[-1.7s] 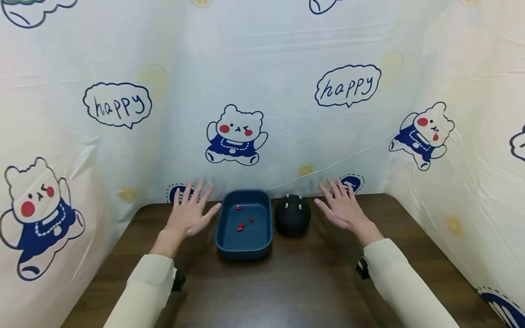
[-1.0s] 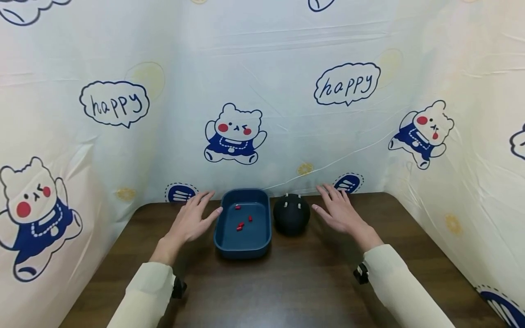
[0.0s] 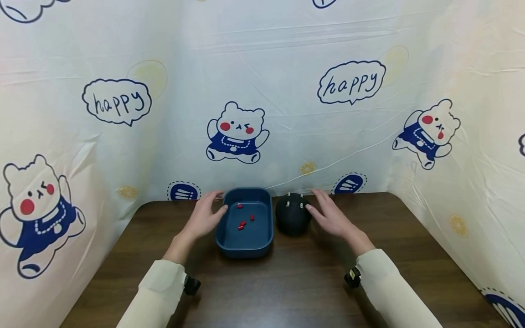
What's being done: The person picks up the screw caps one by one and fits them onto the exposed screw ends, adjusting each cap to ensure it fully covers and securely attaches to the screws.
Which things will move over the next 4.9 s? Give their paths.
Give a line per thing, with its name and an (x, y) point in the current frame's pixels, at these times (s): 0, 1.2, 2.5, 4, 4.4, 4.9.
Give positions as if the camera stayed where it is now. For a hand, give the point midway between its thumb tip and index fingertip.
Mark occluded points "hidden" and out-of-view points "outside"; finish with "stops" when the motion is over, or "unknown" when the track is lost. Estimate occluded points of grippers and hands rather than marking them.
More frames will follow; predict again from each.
left hand: (218, 200) (237, 200) (243, 208) (241, 214) (246, 213) (250, 206)
right hand: (301, 198) (290, 198) stops

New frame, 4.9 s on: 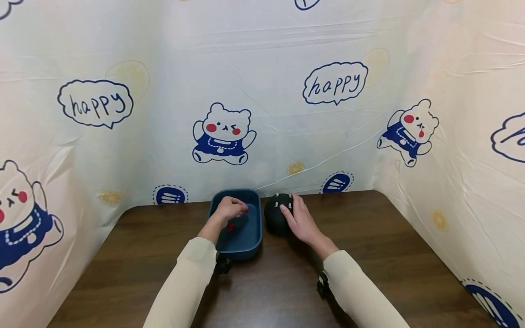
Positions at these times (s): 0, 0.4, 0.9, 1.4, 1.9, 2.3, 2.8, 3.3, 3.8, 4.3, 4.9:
small red screw cap: (244, 212) (248, 210) (251, 207) (255, 205) (257, 202) (259, 200) (262, 197) (264, 197) (265, 196) (269, 196) (272, 195)
left hand: (238, 208) (241, 205) (244, 203) (247, 201) (249, 198) (250, 197) (253, 195) (255, 194) (257, 194) (260, 194) (264, 194)

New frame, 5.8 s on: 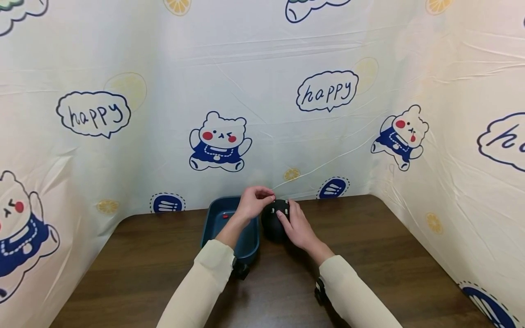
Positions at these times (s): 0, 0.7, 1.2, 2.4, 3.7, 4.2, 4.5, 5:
small red screw cap: (274, 199) (280, 197) (282, 197) (286, 199) hidden hidden hidden (287, 201)
left hand: (267, 196) (272, 196) (274, 196) (279, 196) (280, 199) (281, 200) (280, 199) (276, 196)

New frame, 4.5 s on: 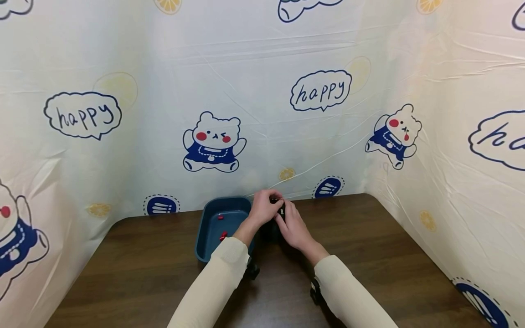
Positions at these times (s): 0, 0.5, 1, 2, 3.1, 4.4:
left hand: (276, 199) (272, 197) (265, 198) (246, 202) (228, 213) (219, 234)

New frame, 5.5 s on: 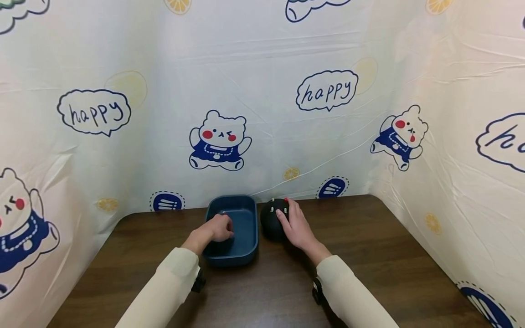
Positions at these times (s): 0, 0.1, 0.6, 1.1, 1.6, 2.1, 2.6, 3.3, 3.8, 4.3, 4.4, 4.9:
small red screw cap: hidden hidden hidden hidden hidden (237, 242) (239, 242) (241, 242) (242, 240) (243, 238) (243, 237) (245, 232)
left hand: (225, 235) (224, 237) (221, 239) (223, 239) (226, 240) (229, 242) (230, 242) (234, 240) (235, 238) (236, 234) (236, 234) (238, 229)

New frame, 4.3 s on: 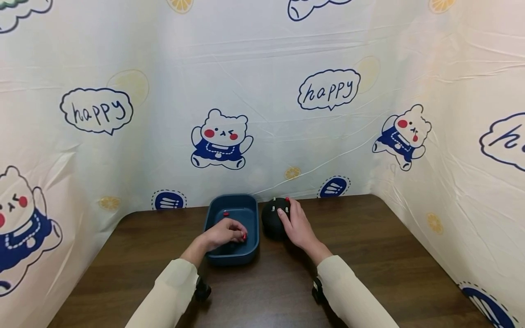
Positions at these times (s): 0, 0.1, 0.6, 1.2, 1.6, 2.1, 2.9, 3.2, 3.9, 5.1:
small red screw cap: (244, 237) (244, 236) (246, 231) (247, 226) (248, 222) (249, 219) (255, 215) (259, 211) (265, 208) (274, 205)
left hand: (237, 233) (238, 233) (239, 228) (240, 223) (241, 220) (242, 215) (248, 211) (251, 208) (258, 204) (266, 202)

